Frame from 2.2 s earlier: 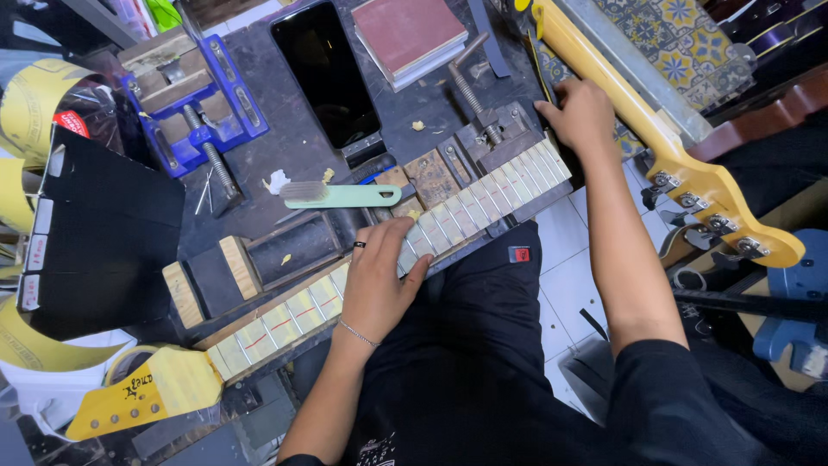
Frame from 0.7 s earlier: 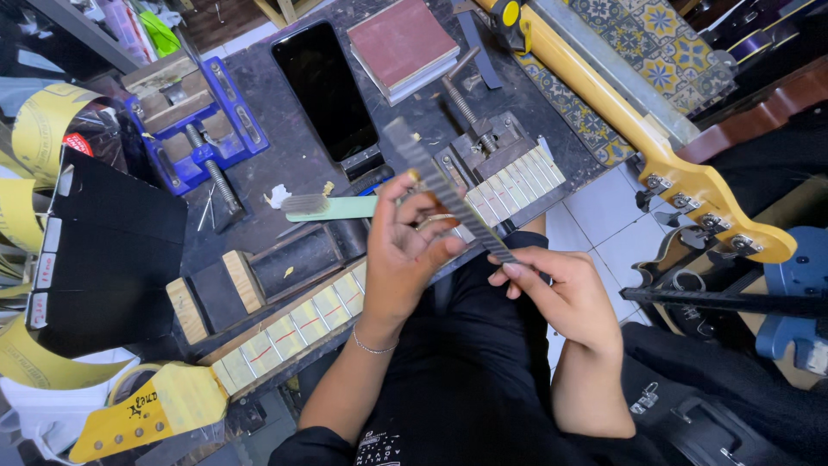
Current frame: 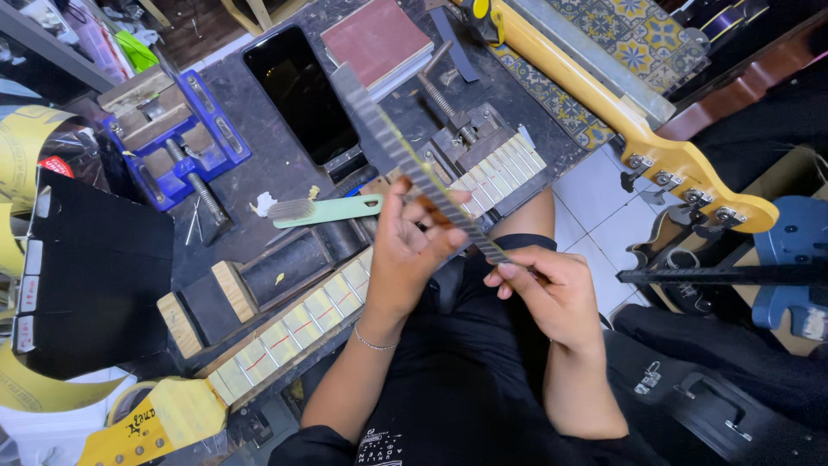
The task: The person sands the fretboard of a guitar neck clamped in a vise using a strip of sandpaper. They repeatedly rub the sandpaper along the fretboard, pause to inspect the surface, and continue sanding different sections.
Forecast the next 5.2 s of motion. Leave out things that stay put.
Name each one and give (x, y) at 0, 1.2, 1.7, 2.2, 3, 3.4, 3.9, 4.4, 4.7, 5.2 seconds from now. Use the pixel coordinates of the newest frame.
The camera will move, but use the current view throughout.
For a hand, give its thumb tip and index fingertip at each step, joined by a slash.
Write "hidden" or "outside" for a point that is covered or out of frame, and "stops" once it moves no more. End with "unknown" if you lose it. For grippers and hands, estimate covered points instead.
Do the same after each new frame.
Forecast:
long gray sandpaper strip: (409, 166) (454, 137) (451, 142) (426, 146) (407, 138) (383, 146) (395, 148) (422, 160) (392, 149) (371, 145)
left hand: (471, 238)/(424, 169) (478, 218)/(442, 164) (484, 225)/(451, 175) (492, 236)/(455, 188) (496, 238)/(472, 193) (487, 229)/(467, 195) (480, 227)/(467, 205) (479, 230)/(471, 201) (480, 230)/(467, 200) (474, 232)/(458, 206)
right hand: (502, 265)/(491, 270) (495, 238)/(494, 235) (500, 240)/(508, 221) (487, 254)/(496, 245) (491, 239)/(488, 254) (489, 235)/(489, 238) (485, 243)/(491, 249) (478, 254)/(489, 256) (485, 241)/(491, 242) (486, 234)/(489, 232)

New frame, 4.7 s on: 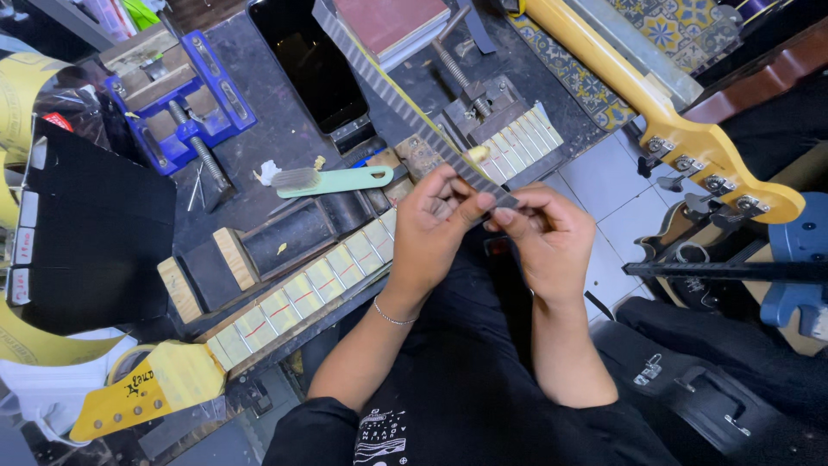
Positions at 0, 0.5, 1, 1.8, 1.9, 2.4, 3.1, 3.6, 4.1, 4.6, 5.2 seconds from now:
long gray sandpaper strip: (404, 109) (382, 103) (376, 103) (489, 114) (497, 120) (655, 161) (633, 240) (603, 218) (635, 228) (659, 224) (693, 194)
left hand: (492, 199)/(479, 168) (486, 200)/(470, 173) (484, 200)/(472, 181) (480, 205)/(467, 164) (484, 213)/(477, 170) (500, 222)/(508, 178) (518, 235)/(510, 207) (512, 234)/(505, 213) (517, 231)/(503, 201) (524, 205)/(509, 190) (555, 187)/(539, 169)
right hand: (496, 211)/(503, 212) (499, 204)/(501, 202) (495, 202)/(500, 193) (486, 234)/(499, 183) (482, 235)/(496, 184) (502, 225)/(520, 213) (517, 243)/(534, 227) (519, 238)/(529, 235) (519, 232)/(524, 227) (533, 208)/(537, 207) (556, 194)/(566, 193)

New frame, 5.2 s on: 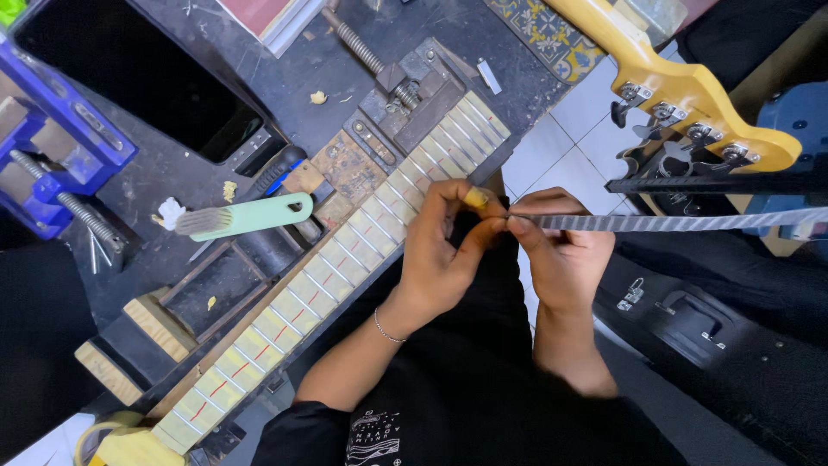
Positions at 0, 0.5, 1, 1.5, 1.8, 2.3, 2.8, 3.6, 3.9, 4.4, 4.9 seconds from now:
long gray sandpaper strip: (666, 224) (747, 194) (718, 167) (749, 90) (724, 126) (673, 149) (627, 131) (618, 126) (599, 133) (645, 73) (645, 97)
left hand: (500, 219)/(478, 202) (526, 198)/(512, 176) (505, 167)/(494, 155) (512, 129)/(495, 116) (499, 150)/(476, 128) (460, 168)/(446, 156) (437, 176)/(415, 174) (435, 178)/(396, 169) (418, 176)/(392, 180) (410, 213)/(388, 187) (407, 225)/(394, 201)
right hand: (504, 219)/(517, 214) (540, 190)/(547, 189) (518, 164)/(519, 163) (526, 131)/(531, 121) (519, 143)/(520, 144) (465, 169)/(475, 163) (439, 176)/(445, 166) (442, 159)/(450, 159) (431, 182)/(440, 172) (509, 131)/(507, 146) (506, 133)/(515, 147)

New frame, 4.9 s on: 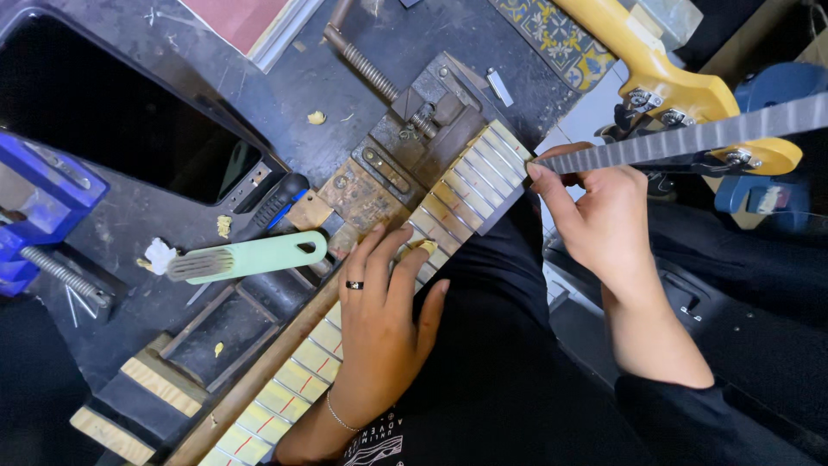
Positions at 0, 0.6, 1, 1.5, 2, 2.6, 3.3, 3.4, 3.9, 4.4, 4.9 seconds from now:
long gray sandpaper strip: (686, 140) (690, 143) (688, 135) (687, 154) (682, 129) (648, 46) (658, 46) (670, 87) (656, 52) (603, 43) (583, 38)
right hand: (534, 170)/(541, 180) (534, 168)/(540, 173) (533, 170)/(541, 173) (538, 175)/(549, 176) (535, 168)/(546, 177) (497, 132)/(527, 158) (498, 138)/(527, 158) (511, 154)/(522, 160) (500, 139)/(521, 162) (490, 127)/(532, 155) (487, 120)/(521, 147)

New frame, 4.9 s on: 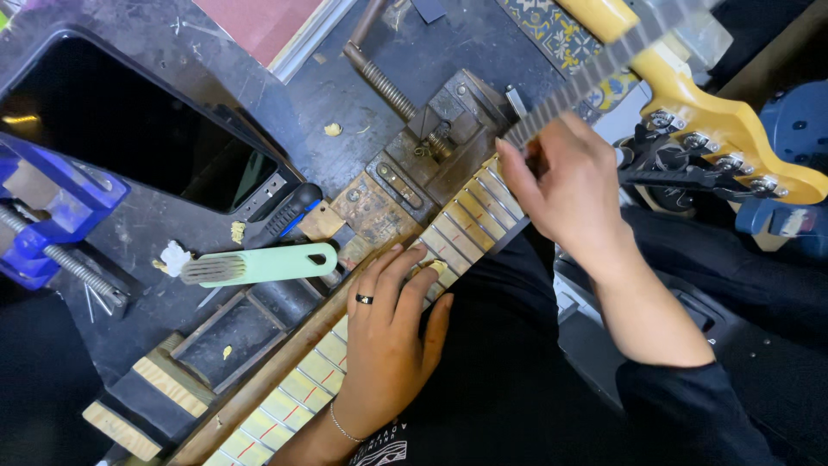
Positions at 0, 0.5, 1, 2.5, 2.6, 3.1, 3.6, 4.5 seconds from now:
long gray sandpaper strip: (605, 63) (667, 74) (681, 117) (696, 156) (697, 181) (698, 168) (698, 140) (680, 87)
right hand: (502, 141)/(535, 169) (512, 152)/(535, 174) (527, 168)/(541, 178) (549, 190)/(562, 197) (551, 194)/(573, 209) (545, 190)/(562, 197) (530, 175)/(545, 178) (511, 154)/(525, 173)

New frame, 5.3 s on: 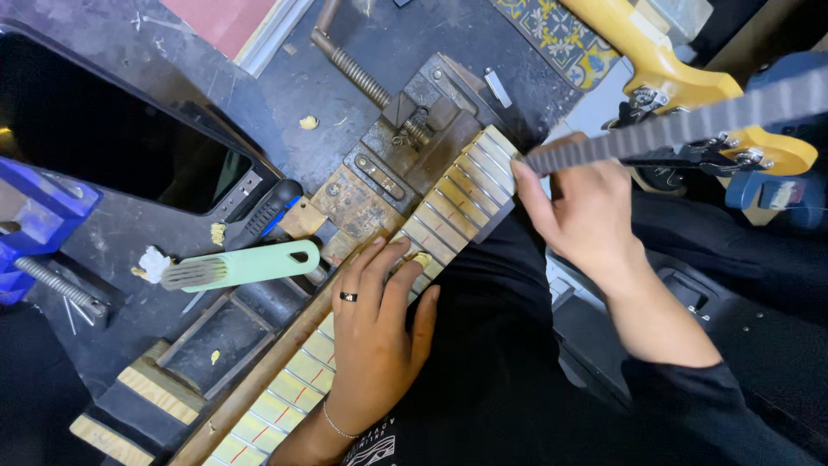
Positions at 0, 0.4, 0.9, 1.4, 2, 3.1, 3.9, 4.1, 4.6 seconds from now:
long gray sandpaper strip: (679, 127) (596, 53) (574, 49) (595, 61) (577, 57) (581, 51) (683, 237) (609, 313) (681, 203)
right hand: (519, 166)/(536, 171) (485, 131)/(524, 161) (483, 128)/(529, 156) (485, 132)/(513, 152) (483, 131)/(523, 153) (480, 128)/(516, 153) (534, 182)/(541, 170) (532, 191)/(536, 174) (535, 182)/(534, 176)

